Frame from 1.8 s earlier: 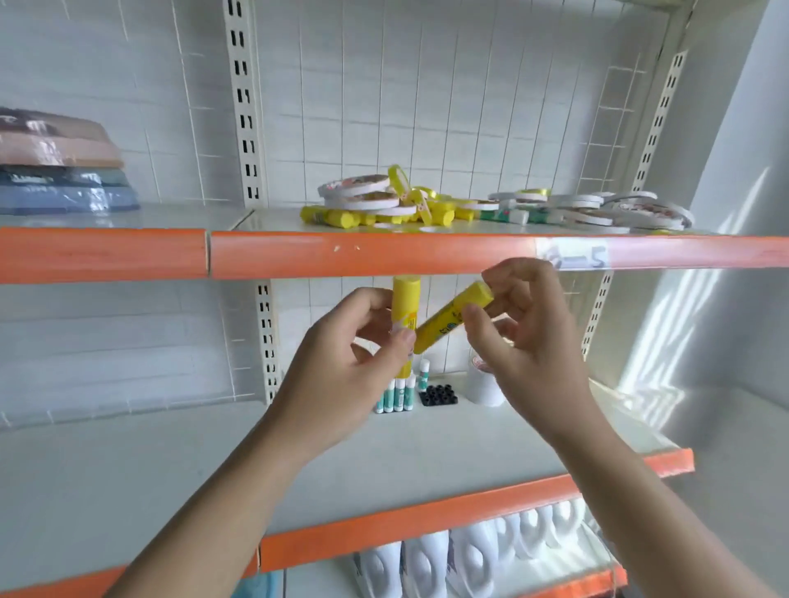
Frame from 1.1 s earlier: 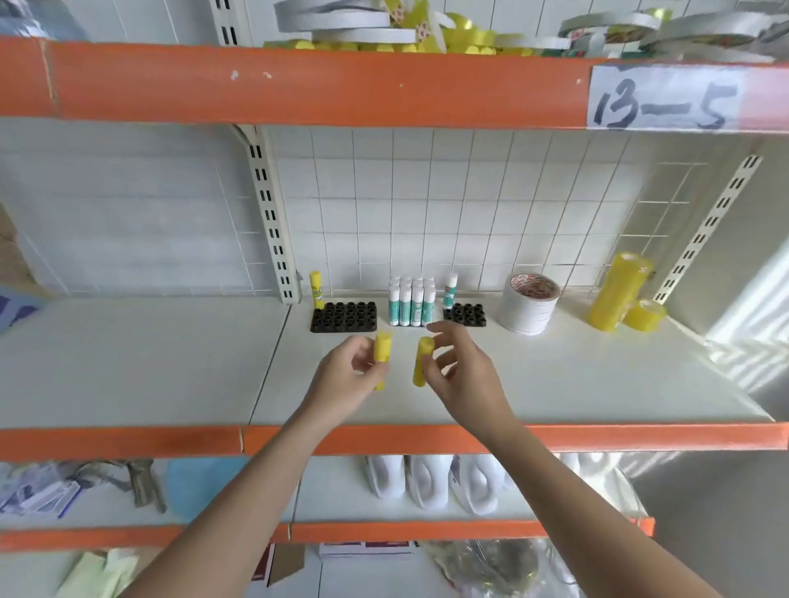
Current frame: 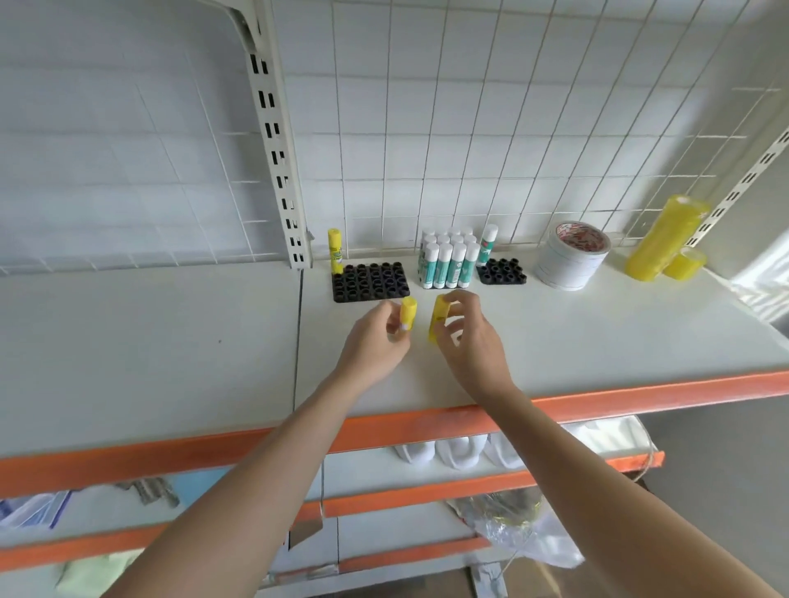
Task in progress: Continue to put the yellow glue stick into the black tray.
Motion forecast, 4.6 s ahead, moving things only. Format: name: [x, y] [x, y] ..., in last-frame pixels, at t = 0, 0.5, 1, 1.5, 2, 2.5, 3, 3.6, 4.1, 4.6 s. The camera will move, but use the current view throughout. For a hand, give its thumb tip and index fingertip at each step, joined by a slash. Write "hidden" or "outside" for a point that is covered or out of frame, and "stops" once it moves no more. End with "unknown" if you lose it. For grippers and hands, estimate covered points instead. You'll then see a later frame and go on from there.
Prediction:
yellow glue stick: [408, 313] [406, 322] [406, 322] [406, 322] [406, 322] [406, 322] [406, 322] [394, 286] [363, 252] [359, 252]
yellow glue stick: [438, 318] [410, 258] [360, 250] [353, 248] [348, 251] stops
left hand: [404, 334]/[406, 330] [372, 357]/[370, 349] stops
right hand: [435, 324]/[442, 302] [412, 261]/[419, 241] [361, 247]/[365, 229] [359, 240]/[360, 229] [369, 236]/[353, 234] [376, 240]/[347, 230] [421, 287]/[416, 289] [398, 279]/[402, 274] [367, 243]/[370, 241] [384, 244]/[364, 232]

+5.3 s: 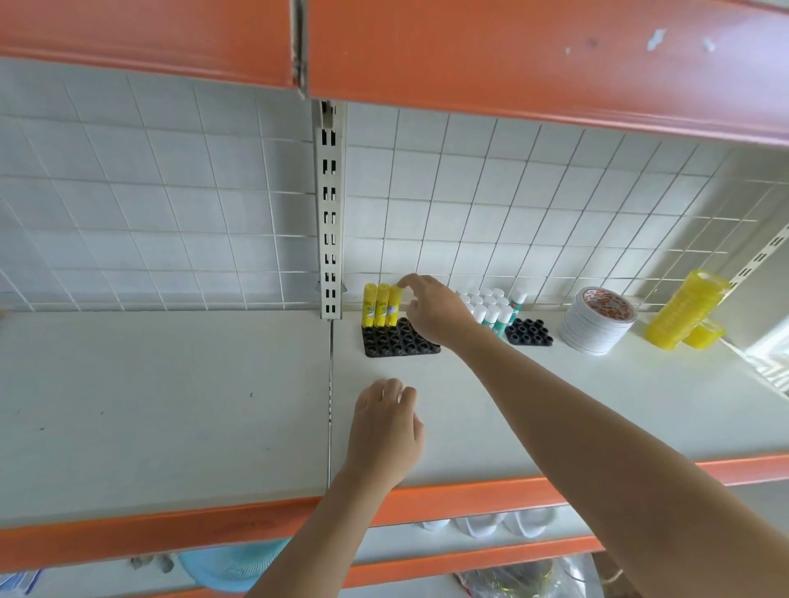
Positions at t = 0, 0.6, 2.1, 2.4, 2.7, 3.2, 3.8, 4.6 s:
small yellow tape roll: hidden outside outside outside outside outside outside [611, 395]
small yellow tape roll: hidden hidden hidden hidden outside outside outside [705, 393]
left hand: [407, 418]/[404, 418] [468, 391]/[456, 388] outside outside outside outside outside [636, 440]/[626, 363]
right hand: [418, 302]/[400, 284] [510, 356]/[502, 318] outside outside outside outside outside [708, 424]/[694, 386]

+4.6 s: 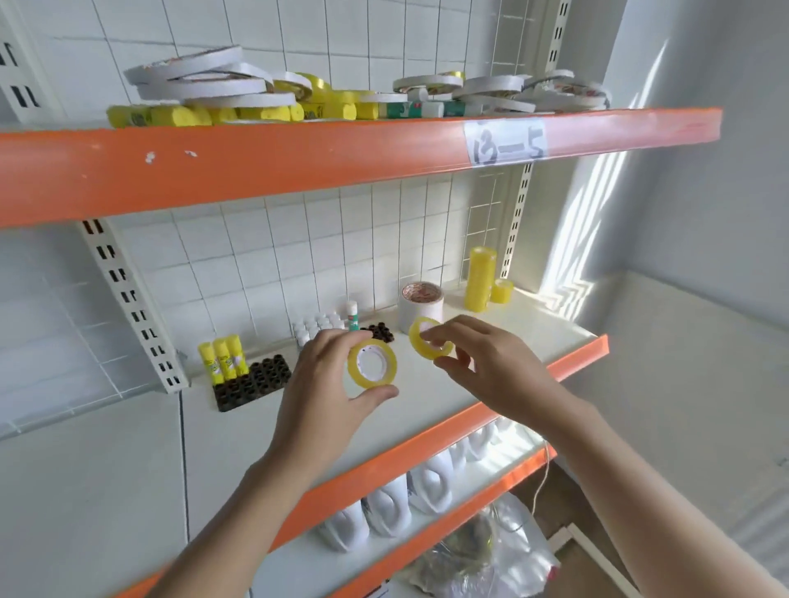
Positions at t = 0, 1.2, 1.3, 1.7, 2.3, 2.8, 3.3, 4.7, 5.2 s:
small yellow tape roll: [372, 364] [456, 360] [465, 356] [476, 351] [487, 349] stops
small yellow tape roll: [430, 338] [481, 342] [488, 340] [496, 335] [501, 333] [508, 302] [493, 243] [507, 280] [508, 280]
left hand: [396, 390]/[373, 337] [471, 365]/[450, 348] [479, 360]/[458, 346] [489, 360]/[470, 340] [493, 354]/[474, 339] [475, 364]/[461, 360] stops
right hand: [438, 359]/[423, 336] [493, 358]/[482, 350] [500, 355]/[491, 347] [506, 349]/[499, 343] [507, 341]/[503, 336] [505, 314]/[506, 308] [491, 252]/[491, 248] [502, 290]/[506, 285] [503, 288]/[507, 281]

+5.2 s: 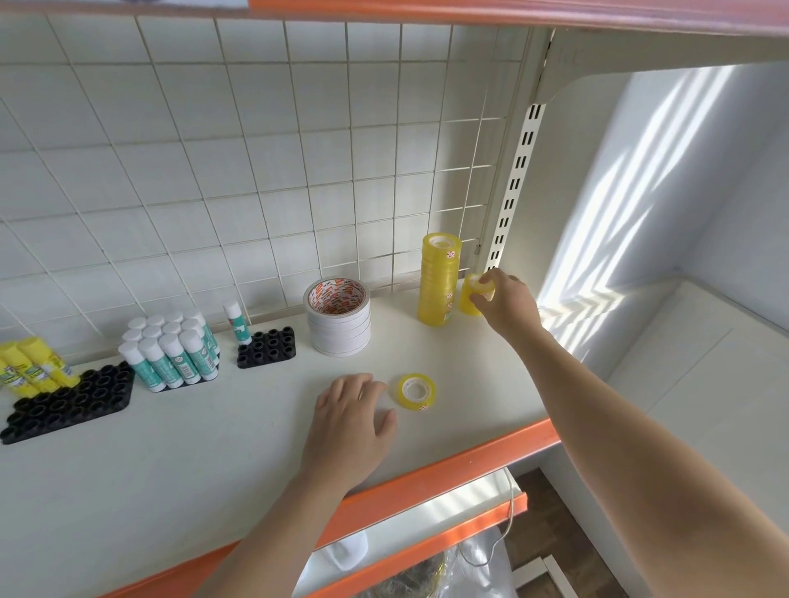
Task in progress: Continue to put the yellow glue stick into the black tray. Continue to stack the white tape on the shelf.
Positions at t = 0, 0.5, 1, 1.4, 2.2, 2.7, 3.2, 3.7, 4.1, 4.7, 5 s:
small yellow tape roll: [415, 391] [415, 391] [419, 391] [479, 292] [478, 280] stops
left hand: [387, 413]/[379, 398] [387, 413]/[377, 400] [387, 413]/[378, 402] [387, 414]/[380, 400] [385, 413]/[379, 401] [386, 412]/[380, 400] [387, 413]/[379, 400] [386, 413]/[380, 400] [387, 410]/[380, 392] [272, 390]/[278, 360] unknown
right hand: [474, 295]/[483, 284] [423, 394]/[431, 375] [416, 408]/[425, 392] [473, 303]/[481, 299] [475, 284]/[481, 284] [474, 288]/[482, 283] [471, 288]/[481, 284] [469, 292]/[482, 279] [469, 315]/[482, 285] [353, 371]/[371, 297] outside/[121, 270]

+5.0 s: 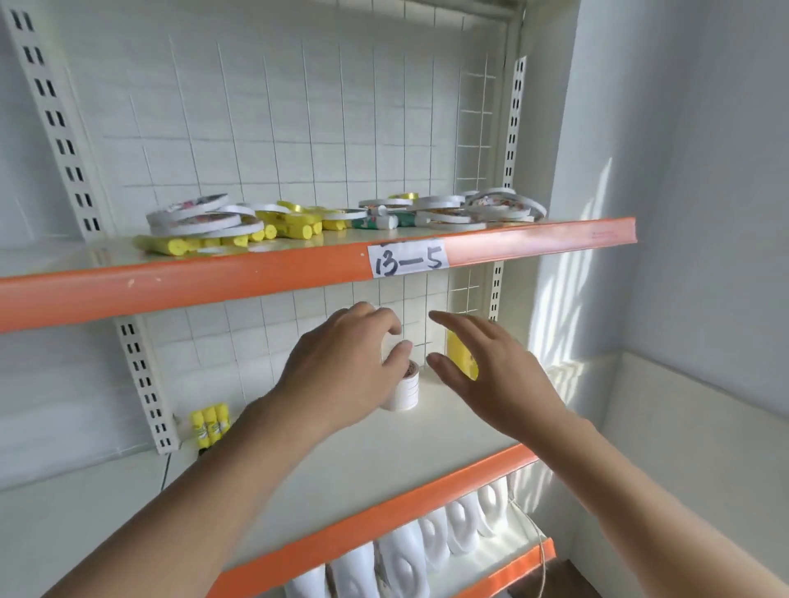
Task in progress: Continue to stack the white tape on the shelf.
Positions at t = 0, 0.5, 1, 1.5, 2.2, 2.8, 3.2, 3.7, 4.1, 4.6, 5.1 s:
small yellow tape roll: hidden hidden [320, 198] [312, 205] [315, 171] [364, 310] [411, 388] [433, 423] [442, 421] stops
thin white tape roll: [341, 215] [341, 215] [341, 215] [340, 215] [357, 175] [442, 261] [476, 380] [474, 410] [474, 406] [468, 405] [429, 365]
left hand: [410, 334]/[403, 326] [347, 199]/[348, 193] [294, 197]/[304, 188] [298, 213]/[303, 209] [326, 190]/[307, 140] [377, 338]/[370, 273] [419, 405]/[413, 365] [443, 431]/[426, 409] [442, 427]/[434, 408] [427, 449]/[419, 433] [412, 449]/[402, 449]
right hand: [428, 355]/[430, 311] [420, 241]/[421, 197] [354, 212]/[347, 193] [360, 220]/[367, 222] [371, 181]/[374, 182] [454, 296]/[462, 291] [485, 402]/[489, 400] [483, 420]/[488, 416] [483, 420]/[485, 418] [475, 418]/[478, 417] [439, 375]/[438, 376]

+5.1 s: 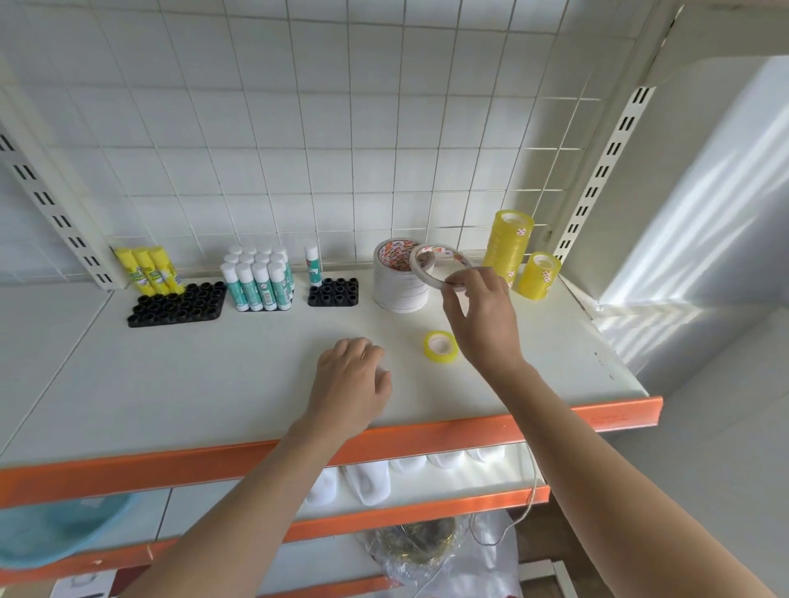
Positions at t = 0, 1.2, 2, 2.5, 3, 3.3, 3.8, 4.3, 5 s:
small yellow tape roll: [440, 345] [440, 345] [440, 345] [440, 345] [440, 345] [447, 344] [512, 244] [518, 219] [552, 264]
thin white tape roll: [441, 266] [399, 248] stops
right hand: [448, 286]/[450, 286] [405, 268]/[410, 263] [401, 265]/[405, 263] [403, 264]/[406, 263] [431, 354]/[441, 341] [435, 356]/[453, 340] [500, 260]/[515, 249] [506, 218]/[518, 216] [540, 269]/[550, 267]

